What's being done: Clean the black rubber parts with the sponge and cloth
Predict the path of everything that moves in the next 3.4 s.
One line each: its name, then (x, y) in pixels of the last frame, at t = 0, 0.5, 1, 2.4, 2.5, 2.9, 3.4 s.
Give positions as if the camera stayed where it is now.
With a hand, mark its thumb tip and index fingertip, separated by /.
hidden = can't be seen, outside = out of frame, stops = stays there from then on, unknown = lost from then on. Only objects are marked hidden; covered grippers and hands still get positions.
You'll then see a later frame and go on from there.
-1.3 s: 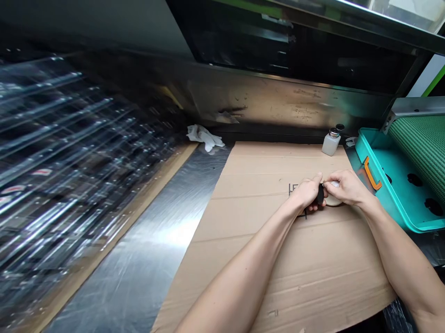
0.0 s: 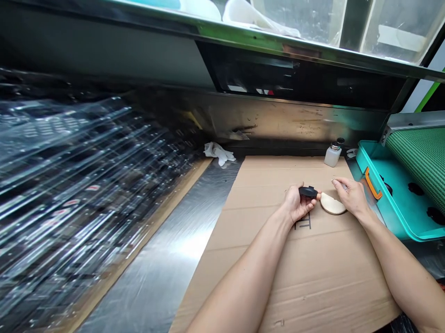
small white cloth: (344, 187) (320, 189) hidden hidden (355, 196) stops
beige half-round sponge: (332, 204) (332, 204) (332, 204) (332, 204) (334, 206) (315, 194) (318, 190)
left hand: (304, 184)/(320, 189) (309, 184)/(322, 181) (308, 186)/(321, 184) (295, 184)/(308, 181) (295, 184)/(306, 181) (306, 186)/(318, 185) (303, 186)/(313, 185)
right hand: (336, 182)/(332, 182) (319, 195)/(315, 194) (314, 200)/(310, 200) (328, 200)/(332, 192) (325, 208)/(327, 200) (308, 201)/(305, 191) (311, 202)/(307, 191)

